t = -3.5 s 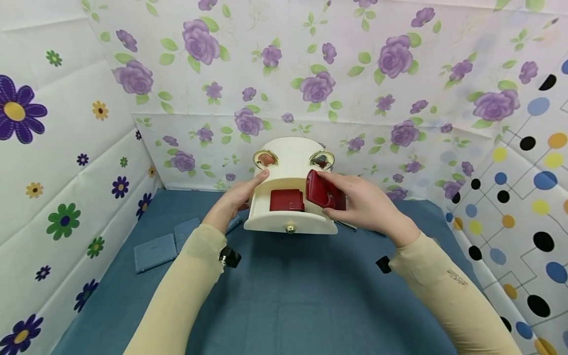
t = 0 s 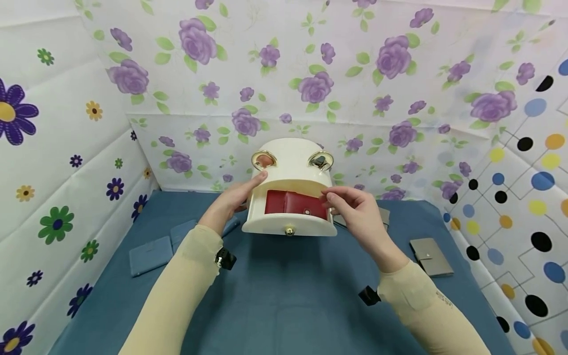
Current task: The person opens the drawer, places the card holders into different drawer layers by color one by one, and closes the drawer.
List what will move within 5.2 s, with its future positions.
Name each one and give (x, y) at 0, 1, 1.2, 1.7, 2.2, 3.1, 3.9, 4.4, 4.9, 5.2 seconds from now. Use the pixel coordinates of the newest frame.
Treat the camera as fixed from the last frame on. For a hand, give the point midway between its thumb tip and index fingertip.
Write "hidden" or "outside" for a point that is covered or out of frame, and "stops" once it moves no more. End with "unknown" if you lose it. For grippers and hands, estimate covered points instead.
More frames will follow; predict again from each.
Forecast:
cream arched drawer with gold knob: (289, 216) (289, 216) (289, 216) (289, 216) (289, 213) (290, 202) (291, 195) stops
right hand: (320, 194) (289, 243) (284, 244) (282, 233) (280, 227) (282, 212) (284, 202) (285, 196) stops

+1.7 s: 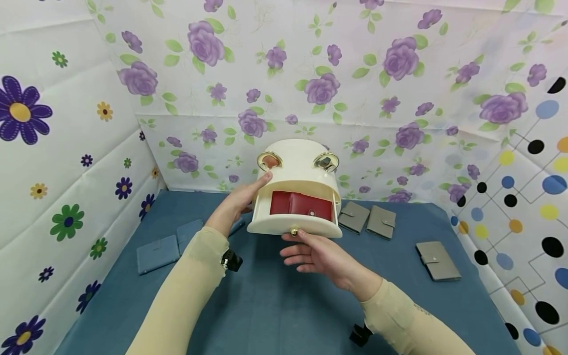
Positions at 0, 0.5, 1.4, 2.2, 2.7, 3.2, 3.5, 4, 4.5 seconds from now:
cream arched drawer with gold knob: (295, 217) (295, 213) (295, 203) (296, 196) stops
right hand: (287, 234) (285, 228) (287, 213) (290, 203) (291, 197) (291, 197) (291, 198) (293, 208) (293, 218)

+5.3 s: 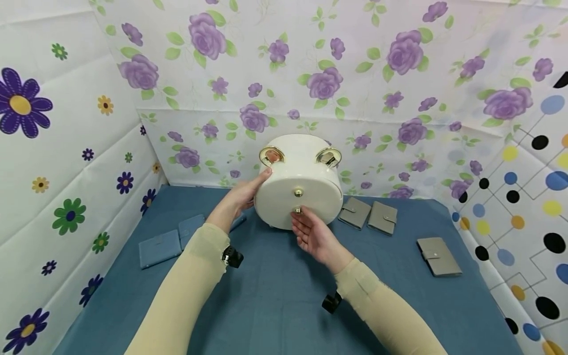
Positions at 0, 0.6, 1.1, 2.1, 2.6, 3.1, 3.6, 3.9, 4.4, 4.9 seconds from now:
cream rectangular drawer with gold knob: (297, 209) (298, 209) (298, 212) (298, 216) (299, 219) (300, 222) stops
right hand: (293, 210) (293, 211) (293, 213) (294, 223) (292, 230) (294, 235) (291, 238) (291, 239) (294, 245) (312, 254)

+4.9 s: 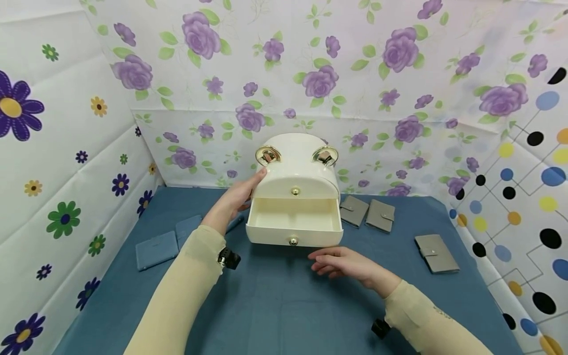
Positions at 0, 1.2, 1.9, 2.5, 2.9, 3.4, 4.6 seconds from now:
right hand: (310, 253) (401, 227) (417, 239) (418, 249) (420, 250) (419, 251) (423, 251)

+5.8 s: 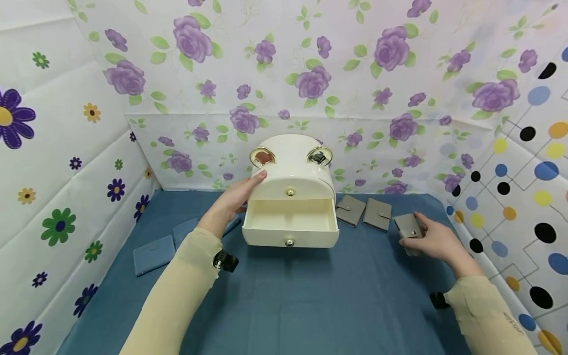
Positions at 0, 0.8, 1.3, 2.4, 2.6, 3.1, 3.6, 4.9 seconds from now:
gray card holder with snap: (410, 232) (396, 221) (388, 215) (359, 207) (352, 207) (329, 208) (309, 208) (279, 219)
right hand: (401, 223) (387, 214) (377, 210) (350, 205) (345, 206) (323, 209) (303, 210) (275, 222)

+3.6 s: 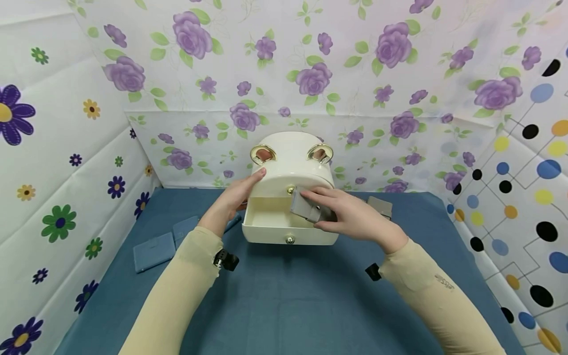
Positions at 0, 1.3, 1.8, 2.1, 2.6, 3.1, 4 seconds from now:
gray card holder with snap: (309, 206) (280, 217) (270, 214) (270, 214) (269, 213) (273, 217) (273, 217)
right hand: (303, 208) (275, 220) (266, 220) stops

